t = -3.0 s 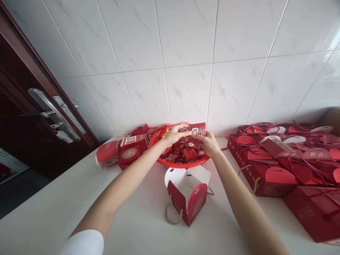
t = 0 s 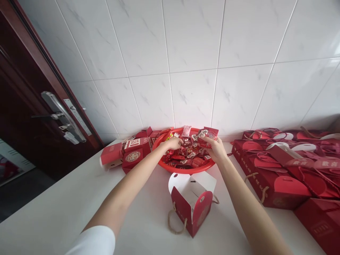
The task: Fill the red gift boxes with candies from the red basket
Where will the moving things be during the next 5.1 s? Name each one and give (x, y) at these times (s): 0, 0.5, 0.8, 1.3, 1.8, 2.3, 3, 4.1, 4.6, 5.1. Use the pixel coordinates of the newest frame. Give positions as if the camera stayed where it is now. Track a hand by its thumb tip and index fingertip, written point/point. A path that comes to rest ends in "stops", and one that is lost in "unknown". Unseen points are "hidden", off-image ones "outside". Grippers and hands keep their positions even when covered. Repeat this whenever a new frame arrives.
left hand: (179, 148)/(182, 146) (186, 149)/(179, 150) unknown
right hand: (200, 137)/(203, 134) (199, 137)/(202, 134) (199, 137)/(202, 134) (205, 133)/(209, 133) stops

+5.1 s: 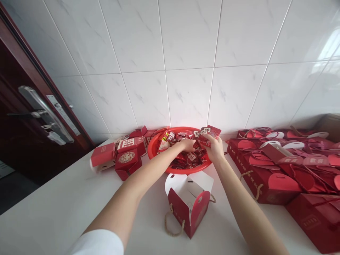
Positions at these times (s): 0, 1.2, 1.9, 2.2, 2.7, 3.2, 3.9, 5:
bunch of red wrapped candies: (208, 135) (212, 135) (210, 134) (210, 137) (201, 165) (195, 181) (187, 210) (181, 216)
left hand: (194, 150)/(196, 146) (192, 149)/(200, 145) (194, 135)/(194, 138) (185, 151)/(188, 144) (176, 202)/(177, 185) (170, 217)/(177, 183) (170, 220)/(184, 182) (169, 219)/(182, 180)
right hand: (202, 133)/(206, 133) (206, 132)/(212, 133) (205, 132)/(208, 132) (203, 136)/(205, 134) (193, 179)/(189, 171) (196, 192)/(193, 187) (184, 185)/(189, 180) (187, 209)/(194, 215)

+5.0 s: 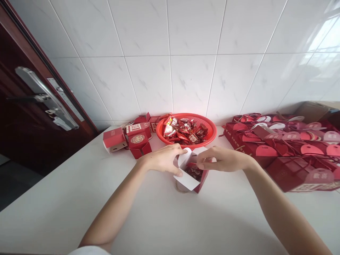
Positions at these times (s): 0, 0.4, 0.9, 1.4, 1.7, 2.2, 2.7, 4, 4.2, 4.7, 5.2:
red gift box with rope handles: (192, 171) (193, 172) (193, 171) (194, 172) (197, 175) (196, 182) (196, 182) (204, 181) (203, 183) (205, 177) (210, 176)
left hand: (183, 177)/(189, 153) (183, 177)/(188, 155) (184, 176)/(189, 153) (192, 177)/(191, 154) (190, 175)/(186, 165) (190, 176)/(195, 154) (196, 170)/(192, 174) (205, 179)/(203, 164) (199, 177)/(201, 156) (208, 156)/(211, 137) (214, 177)/(208, 152)
right hand: (198, 166)/(203, 170) (194, 166)/(207, 164) (196, 157)/(199, 162) (209, 162)/(212, 167) (210, 176)/(211, 168) (212, 191)/(205, 179) (205, 178)/(205, 166) (213, 168)/(212, 162) (207, 174)/(206, 169) (204, 161)/(205, 150) (212, 154)/(213, 147)

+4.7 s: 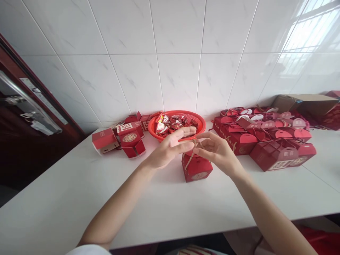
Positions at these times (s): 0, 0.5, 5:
left hand: (196, 142)/(199, 128) (204, 164)/(199, 143) unknown
right hand: (194, 149)/(195, 140) (200, 143)/(201, 137) unknown

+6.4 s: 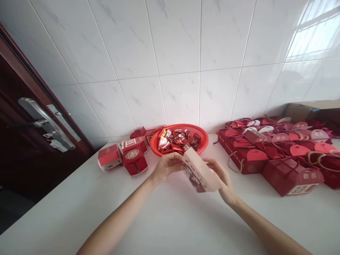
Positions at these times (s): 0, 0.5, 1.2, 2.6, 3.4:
gift box with cartoon wedding couple: (200, 172) (190, 184) (187, 183) (185, 188) (185, 188)
left hand: (187, 166)/(184, 162) (186, 162)/(189, 163) (184, 162)/(185, 163) (176, 160)/(177, 156) (183, 158)/(182, 153)
right hand: (210, 170)/(202, 162) (195, 176)/(204, 179) (191, 181)/(193, 178) (187, 137)/(187, 137) (189, 133)/(186, 135)

